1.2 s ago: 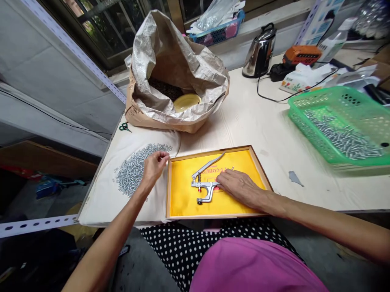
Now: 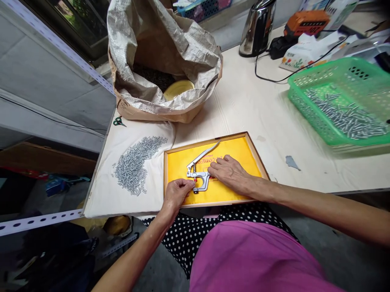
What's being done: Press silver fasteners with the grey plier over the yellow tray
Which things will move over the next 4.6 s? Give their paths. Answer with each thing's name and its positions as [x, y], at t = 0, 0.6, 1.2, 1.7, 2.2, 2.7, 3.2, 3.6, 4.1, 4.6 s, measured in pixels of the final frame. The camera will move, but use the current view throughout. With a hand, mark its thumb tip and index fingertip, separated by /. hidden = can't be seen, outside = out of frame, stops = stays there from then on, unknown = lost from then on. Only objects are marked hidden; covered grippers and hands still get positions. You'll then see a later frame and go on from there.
grey metal plier: [204, 172] [203, 172] [203, 174] [204, 175] [204, 174] [206, 171] [204, 170] [199, 171] [219, 172] [204, 179]
left hand: [199, 182]/[193, 186] [201, 181]/[193, 188] [200, 183]/[195, 188] [202, 186]/[195, 192] [199, 187]/[194, 193] [207, 179]/[204, 162] [206, 174]/[204, 167] [214, 183]/[214, 183] [160, 157]/[163, 158] [148, 157]/[150, 159]
right hand: [213, 172]/[213, 176] [213, 172]/[212, 175] [213, 173]/[213, 177] [214, 182]/[203, 159] [211, 176]/[205, 160] [212, 175]/[206, 163] [208, 170]/[208, 161] [211, 151]/[210, 154] [228, 150]/[231, 152] [210, 155]/[215, 158]

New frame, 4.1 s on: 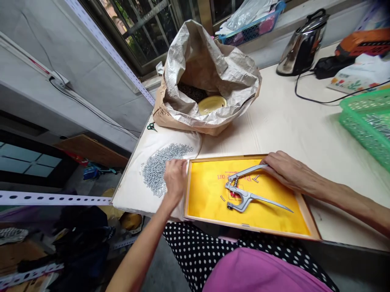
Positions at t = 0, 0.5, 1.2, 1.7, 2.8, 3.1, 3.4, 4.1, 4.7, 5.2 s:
grey metal plier: [246, 191] [228, 194] [227, 195] [227, 195] [245, 176] [231, 185] [229, 186] [227, 189] [228, 189] [232, 189]
small silver fastener: hidden [176, 161] [207, 175] [204, 181] [220, 195] [212, 193] [216, 195] [218, 202] [218, 204] hidden
left hand: [188, 164]/[189, 165] [175, 161]/[175, 163] [210, 177]/[203, 177] [207, 180]/[202, 180] [221, 197]/[214, 196] [214, 191]/[210, 193] [216, 195]/[215, 196] [223, 202]/[217, 207] [220, 201]/[215, 208] [234, 198]/[230, 175]
right hand: [260, 169]/[262, 171] [238, 170]/[243, 174] [208, 176]/[211, 174] [210, 175]/[209, 176] [255, 183]/[255, 187] [240, 188]/[241, 192] [238, 189]/[238, 192] [237, 191]/[237, 194] [235, 197]/[229, 172] [239, 197]/[232, 177]

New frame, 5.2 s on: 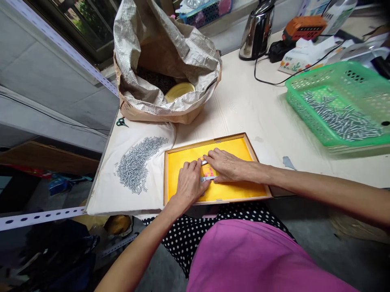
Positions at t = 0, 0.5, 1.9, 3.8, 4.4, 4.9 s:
grey metal plier: [205, 173] [207, 171] [212, 167] [215, 183] [202, 178] [202, 177]
left hand: [208, 180]/[203, 160] [208, 176]/[205, 166] [192, 183]/[196, 184] [142, 195]/[144, 199] [145, 192]/[146, 192] [143, 192]/[147, 190]
right hand: [213, 178]/[205, 162] [214, 167]/[210, 165] [231, 146]/[230, 147] [225, 163]/[227, 161] [209, 157]/[215, 157] [217, 170]/[218, 174]

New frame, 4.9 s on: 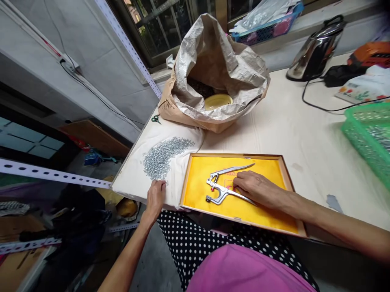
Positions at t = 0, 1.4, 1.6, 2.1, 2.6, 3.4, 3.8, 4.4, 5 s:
grey metal plier: [223, 187] [224, 185] [225, 185] [225, 186] [224, 188] [232, 184] [224, 178] [236, 181] [245, 180]
left hand: [163, 184]/[165, 183] [219, 195]/[210, 199] [221, 198]/[210, 200] [222, 200]/[209, 203] [217, 200]/[207, 206] [233, 188]/[228, 185] [235, 196]/[235, 193] [169, 174]/[168, 178] [166, 180]/[166, 182]
right hand: [241, 185]/[241, 190] [236, 192]/[233, 195] [235, 192]/[232, 195] [232, 197]/[228, 171] [234, 195]/[232, 175] [237, 184]/[236, 186] [240, 175]/[239, 173] [256, 164]/[255, 165] [263, 160]/[262, 161]

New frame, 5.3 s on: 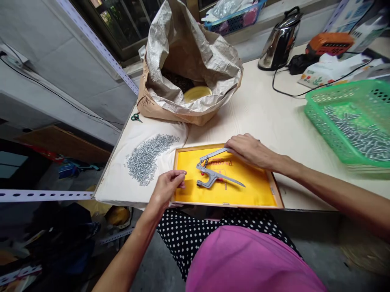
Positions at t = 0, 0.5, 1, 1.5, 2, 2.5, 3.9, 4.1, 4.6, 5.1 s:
grey metal plier: [214, 171] [209, 172] [208, 178] [209, 181] [208, 180] [213, 173] [229, 155] [222, 162] [211, 171] [209, 171]
small silver fastener: [185, 174] [197, 181] [197, 187] [197, 190] hidden hidden hidden hidden hidden hidden
left hand: [188, 175]/[184, 175] [200, 179]/[196, 183] [201, 187]/[197, 191] [199, 190]/[197, 194] [202, 184]/[198, 183] [215, 179]/[211, 170] [209, 180]/[209, 179] [164, 171]/[165, 171] [151, 176]/[155, 178] [191, 181]/[188, 180]
right hand: [229, 149]/[230, 152] [220, 153]/[220, 155] [218, 157]/[218, 159] [224, 194]/[211, 165] [223, 186]/[212, 167] [218, 177]/[217, 170] [243, 164]/[241, 163] [236, 169]/[235, 168] [222, 174]/[225, 177] [222, 176]/[220, 178]

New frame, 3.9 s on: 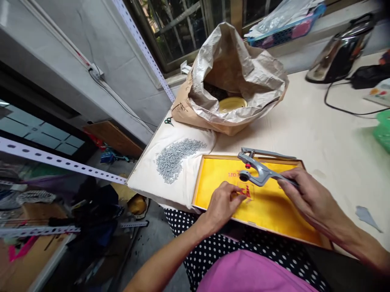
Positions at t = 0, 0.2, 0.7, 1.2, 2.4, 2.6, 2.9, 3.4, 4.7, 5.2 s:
grey metal plier: [263, 170] [253, 175] [237, 183] [235, 182] [235, 184] [234, 185] [236, 185] [236, 185] [240, 183] [237, 185]
small silver fastener: hidden hidden hidden [213, 185] [225, 193] [225, 194] [226, 195] [225, 196] hidden hidden
left hand: [234, 191]/[234, 190] [189, 172]/[191, 173] [176, 175]/[179, 177] [216, 188]/[212, 186] [232, 195]/[220, 197] [232, 196]/[221, 198] [230, 197]/[222, 199] [227, 193]/[221, 196] [242, 193]/[244, 186] [235, 191]/[237, 186]
right hand: [280, 182]/[277, 180] [270, 186]/[268, 185] [250, 189]/[253, 192] [250, 191]/[246, 192] [247, 192]/[244, 194] [246, 190]/[243, 192] [241, 193]/[240, 179] [242, 191]/[241, 173] [246, 190]/[244, 179] [252, 169]/[252, 173]

